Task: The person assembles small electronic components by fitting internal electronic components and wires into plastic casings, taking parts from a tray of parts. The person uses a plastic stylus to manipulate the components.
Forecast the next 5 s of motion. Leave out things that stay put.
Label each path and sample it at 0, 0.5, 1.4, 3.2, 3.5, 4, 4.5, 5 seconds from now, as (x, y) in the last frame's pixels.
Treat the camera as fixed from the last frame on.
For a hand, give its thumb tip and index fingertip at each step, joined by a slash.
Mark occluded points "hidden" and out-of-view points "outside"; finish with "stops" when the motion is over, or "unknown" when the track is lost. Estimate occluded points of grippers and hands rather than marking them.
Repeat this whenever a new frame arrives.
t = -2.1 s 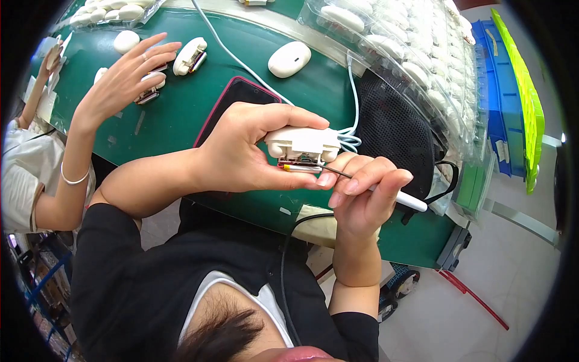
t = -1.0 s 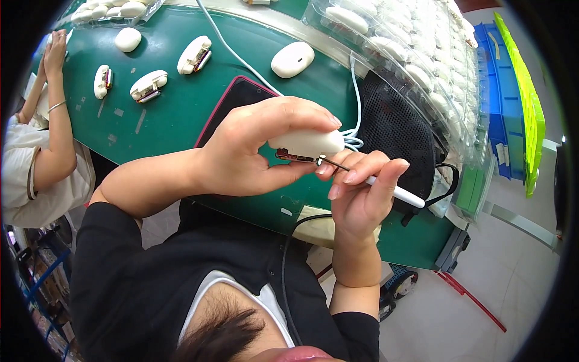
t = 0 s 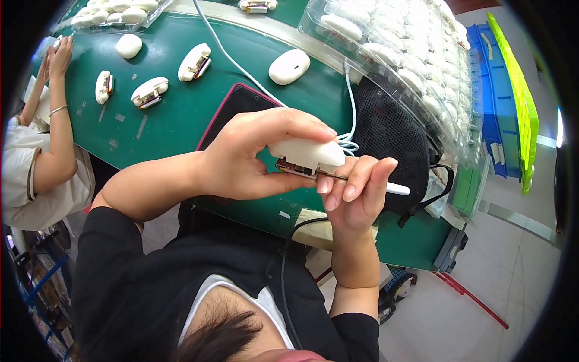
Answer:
white-handled stylus with thin dark tip: (366, 184) (368, 177) (379, 186) (382, 165) (378, 162) (413, 186) (393, 187) (368, 179)
white earbud case with exposed electronics: hidden hidden hidden (455, 30) (452, 33) (469, 83) (291, 114) (294, 125)
left hand: (303, 178)/(329, 134) (301, 178)/(323, 130) outside (446, 35)/(450, 30) (445, 37)/(448, 28) (482, 119)/(472, 76) (299, 139)/(311, 88) (300, 155)/(311, 105)
right hand: (398, 161)/(352, 198) (390, 151)/(353, 193) (383, 157)/(335, 180) (393, 128)/(360, 152) (383, 125)/(353, 148) (414, 144)/(373, 163) (407, 158)/(361, 172) (388, 159)/(344, 173)

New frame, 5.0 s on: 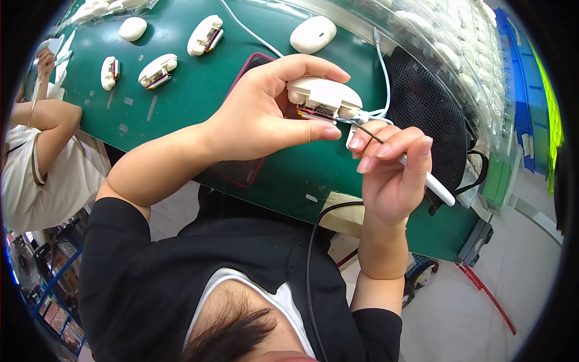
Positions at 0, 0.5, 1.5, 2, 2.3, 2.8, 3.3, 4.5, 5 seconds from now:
white-handled stylus with thin dark tip: (409, 166) (402, 165) (398, 160) (397, 159) (398, 161) stops
white earbud case with exposed electronics: (323, 99) (322, 102) (325, 114) (328, 122) (329, 126) (330, 137) (330, 129) stops
left hand: (330, 134)/(342, 76) (326, 140)/(341, 81) (317, 133)/(351, 93) (317, 142)/(356, 103) (321, 150)/(356, 107) (320, 160)/(359, 120) (319, 153)/(355, 109) (329, 167)/(357, 110) (330, 169)/(359, 113)
right hand: (431, 144)/(381, 156) (425, 143)/(372, 159) (423, 133)/(372, 160) (422, 130)/(377, 168) (420, 128)/(381, 174) (415, 125)/(384, 181) (421, 130)/(384, 179) (420, 130)/(387, 181) (420, 132)/(388, 184)

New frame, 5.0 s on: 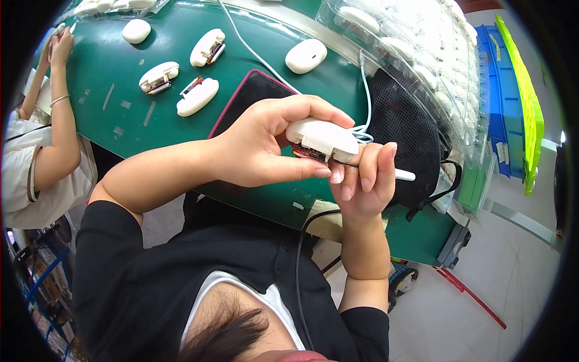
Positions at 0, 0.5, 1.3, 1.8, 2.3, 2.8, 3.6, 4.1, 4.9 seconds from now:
white-handled stylus with thin dark tip: (375, 170) (383, 177) (381, 178) (379, 180) (380, 190) (376, 194) (376, 194) (381, 191) (386, 187)
white earbud case with exposed electronics: (321, 140) (316, 126) (314, 129) (313, 130) (313, 131) (312, 133) (312, 134) (312, 135) (311, 142)
left hand: (319, 174)/(345, 127) (319, 158)/(335, 110) (316, 160)/(336, 112) (316, 160)/(335, 115) (313, 159)/(335, 115) (309, 158)/(333, 114) unknown
right hand: (396, 142)/(369, 187) (411, 161)/(366, 188) (405, 159)/(359, 187) (402, 164)/(357, 188) (407, 178)/(355, 196) (396, 185)/(348, 195) (395, 190)/(348, 193) (415, 187)/(360, 198) (403, 183)/(346, 186)

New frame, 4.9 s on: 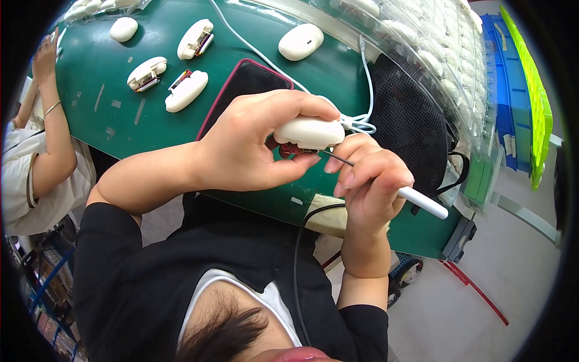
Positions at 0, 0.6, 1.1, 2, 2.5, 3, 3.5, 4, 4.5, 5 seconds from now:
white-handled stylus with thin dark tip: (391, 186) (394, 182) (393, 181) (390, 186) (392, 184) (394, 183) (393, 182) (394, 192) (389, 200) (394, 189)
white earbud case with exposed electronics: (308, 135) (308, 139) (306, 130) (308, 139) (309, 147) (310, 154) (309, 156) (308, 147) (308, 147) (308, 155)
left hand: (298, 153)/(328, 114) (297, 156)/(328, 119) (304, 154)/(329, 112) (304, 162)/(331, 122) (304, 166)/(334, 130) (303, 177)/(338, 140) (303, 178)/(337, 142) (304, 171)/(335, 130) (301, 166)/(332, 128) (299, 171)/(333, 139)
right hand: (410, 181)/(347, 183) (388, 166)/(344, 181) (414, 168)/(358, 183) (404, 161)/(353, 185) (394, 155)/(353, 187) (391, 152)/(357, 192) (388, 152)/(357, 194) (402, 162)/(362, 196) (372, 167)/(356, 194) (367, 155)/(350, 186)

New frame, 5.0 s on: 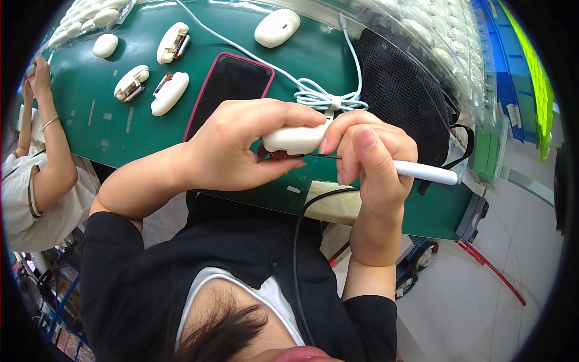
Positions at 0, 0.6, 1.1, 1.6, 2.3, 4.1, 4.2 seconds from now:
white-handled stylus with thin dark tip: (389, 167) (390, 160) (396, 156) (394, 158) (412, 147) (402, 158) (401, 157)
white earbud case with exposed electronics: (295, 140) (292, 129) (289, 120) (289, 116) (269, 97) (152, 24) (152, 24)
white earbud case with exposed electronics: (169, 93) (169, 93) (169, 93) (169, 93) (169, 93) (267, 90) (269, 90)
right hand: (353, 131)/(342, 167) (355, 127)/(344, 167) (409, 122)/(363, 168) (417, 124)/(366, 169) (442, 128)/(391, 150) (423, 125)/(372, 153) (421, 125)/(369, 153)

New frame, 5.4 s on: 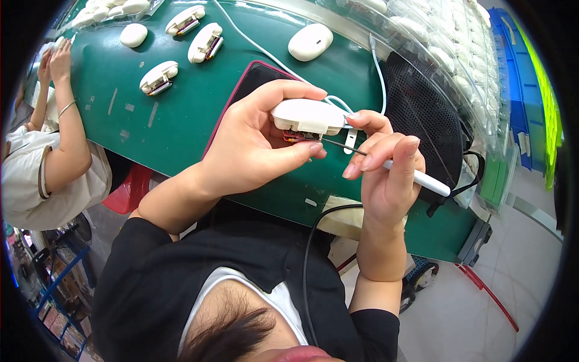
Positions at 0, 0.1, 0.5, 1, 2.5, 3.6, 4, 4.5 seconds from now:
white-handled stylus with thin dark tip: (394, 167) (394, 169) (394, 176) (399, 179) (403, 172) stops
white earbud case with exposed electronics: (308, 119) (310, 123) (311, 128) (311, 132) (317, 154) (308, 127) (312, 137) (314, 138)
left hand: (316, 146)/(323, 91) (317, 149)/(325, 95) (314, 153)/(327, 103) (314, 157)/(330, 107) (316, 175)/(341, 138) (315, 155)/(328, 92) (317, 166)/(337, 114) (318, 163)/(336, 109)
right hand: (416, 143)/(362, 165) (412, 144)/(359, 166) (391, 141)/(351, 169) (402, 145)/(359, 176) (386, 140)/(361, 180) (415, 143)/(369, 178) stops

